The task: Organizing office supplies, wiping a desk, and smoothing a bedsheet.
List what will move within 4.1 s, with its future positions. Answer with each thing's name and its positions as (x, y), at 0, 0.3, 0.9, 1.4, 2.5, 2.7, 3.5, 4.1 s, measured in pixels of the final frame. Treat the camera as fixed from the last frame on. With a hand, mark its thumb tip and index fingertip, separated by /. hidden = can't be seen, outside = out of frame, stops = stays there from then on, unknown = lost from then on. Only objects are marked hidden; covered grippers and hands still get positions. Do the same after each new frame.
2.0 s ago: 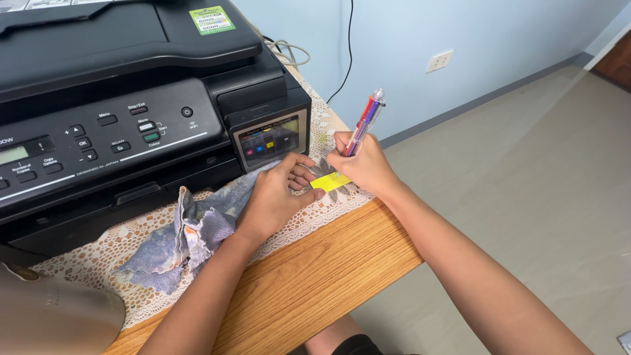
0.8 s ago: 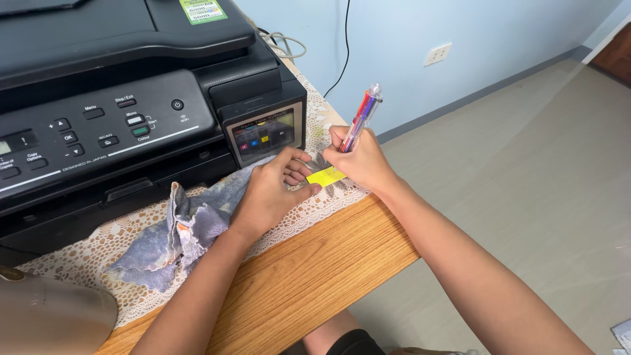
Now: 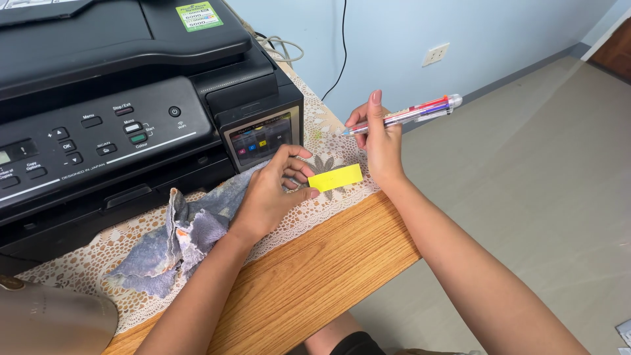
multicolor ballpoint pen: (406, 115) (372, 102) (357, 102) (374, 99) (380, 94) (378, 106) (398, 117) (370, 110)
right hand: (381, 93)/(355, 129) (375, 98)/(356, 109) (343, 114)/(360, 107) (376, 99)/(366, 95) (387, 96)/(367, 114) (392, 99)/(366, 114) (377, 98)/(370, 85) (325, 140)/(349, 154)

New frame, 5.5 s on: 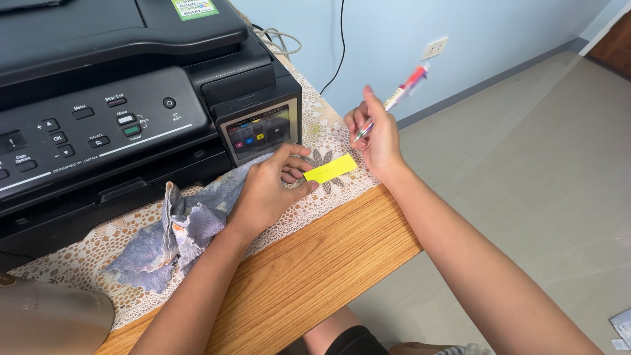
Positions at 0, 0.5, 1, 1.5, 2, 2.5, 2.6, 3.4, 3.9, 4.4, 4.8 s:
multicolor ballpoint pen: (391, 103) (383, 91) (364, 79) (382, 104) (367, 85) (373, 87) (365, 91) (364, 96) (361, 110) (357, 112) (353, 104)
right hand: (369, 87)/(367, 119) (397, 82)/(367, 90) (355, 96)/(369, 95) (355, 99)/(377, 100) (370, 90)/(358, 106) (373, 95)/(362, 105) (366, 94)/(360, 111) (359, 100)/(358, 89) (357, 113)/(358, 115) (361, 119)/(351, 107) (342, 103)/(348, 101)

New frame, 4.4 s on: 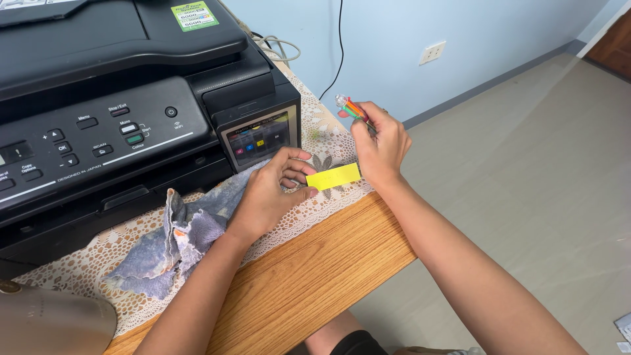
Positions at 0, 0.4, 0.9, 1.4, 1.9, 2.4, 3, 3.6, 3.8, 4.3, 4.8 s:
multicolor ballpoint pen: (356, 112) (352, 105) (335, 104) (322, 115) outside hidden hidden hidden hidden hidden hidden
yellow sticky note strip: (333, 177) (331, 176) (322, 165) (279, 154) outside hidden hidden hidden hidden hidden hidden
left hand: (317, 194)/(309, 160) (315, 194)/(307, 161) (305, 179)/(300, 155) (250, 143)/(250, 128) outside unknown
right hand: (360, 119)/(350, 107) (341, 104)/(347, 102) (327, 108)/(335, 98) (315, 120)/(321, 107) outside unknown

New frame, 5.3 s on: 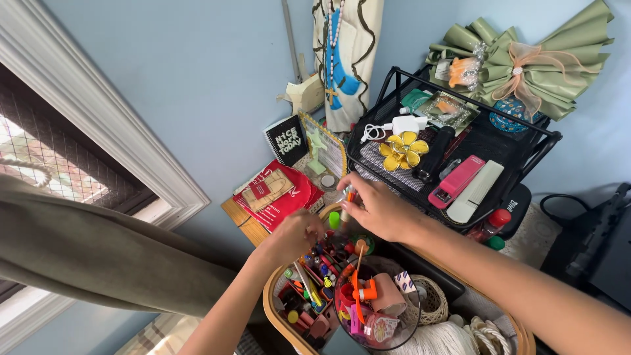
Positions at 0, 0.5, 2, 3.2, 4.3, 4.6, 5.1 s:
multicolor ballpoint pen: (348, 202) (330, 208) (329, 227) hidden hidden hidden hidden
left hand: (313, 241)/(327, 241) (304, 238)/(322, 237) (326, 221)/(326, 224) (325, 224)/(329, 218) (325, 218)/(326, 218) (327, 219)/(326, 217) (324, 230)/(320, 226)
right hand: (342, 205)/(342, 189) (326, 214)/(328, 203) (337, 226)/(334, 219) (338, 230)/(339, 220) (358, 216)/(332, 217) (349, 220)/(327, 212) (351, 234)/(336, 229)

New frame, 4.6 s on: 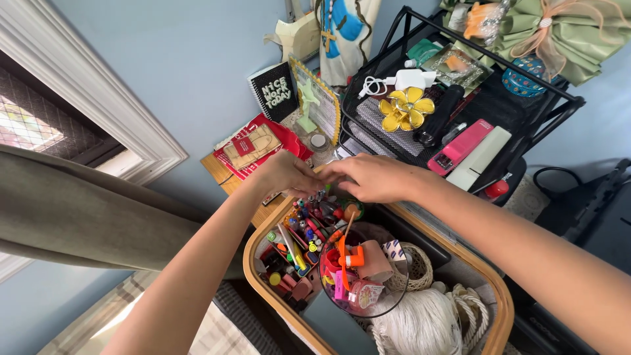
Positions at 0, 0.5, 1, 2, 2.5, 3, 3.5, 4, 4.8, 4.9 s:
left hand: (318, 186)/(318, 183) (315, 197)/(311, 193) (310, 203)/(327, 201) (593, 299)/(595, 292) outside outside outside outside outside outside
right hand: (343, 188)/(319, 178) (343, 203)/(327, 197) (361, 200)/(345, 196) outside outside outside outside (518, 349)/(505, 303) outside outside

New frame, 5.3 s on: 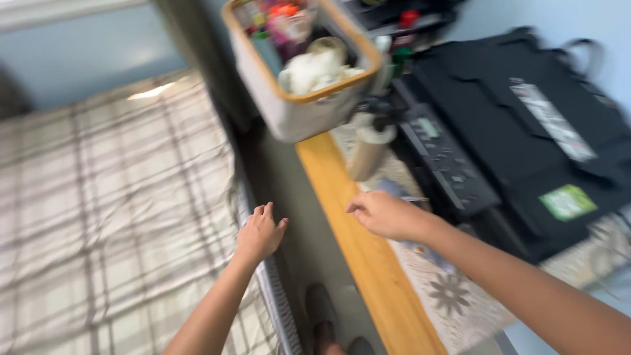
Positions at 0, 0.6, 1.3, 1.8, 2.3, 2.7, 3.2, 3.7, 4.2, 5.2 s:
plaid bedsheet: (113, 222) (101, 272) (126, 234) (140, 194) (128, 183) (128, 166) (128, 186) (127, 189) (130, 257) outside
left hand: (285, 223)/(268, 205) (258, 274)/(242, 273) (173, 235)/(159, 226) (225, 164)/(219, 156) (156, 165)/(135, 165) (205, 133)/(202, 122) (127, 191)/(108, 190) (161, 171)/(151, 164) (256, 215)/(253, 203) outside
right hand: (356, 215)/(350, 212) (260, 258)/(257, 251) (198, 226)/(187, 213) (237, 147)/(239, 130) (248, 124)/(263, 114) (215, 112)/(218, 101) (234, 119)/(246, 111) (178, 135)/(173, 119) (260, 161)/(265, 142) outside/(256, 340)

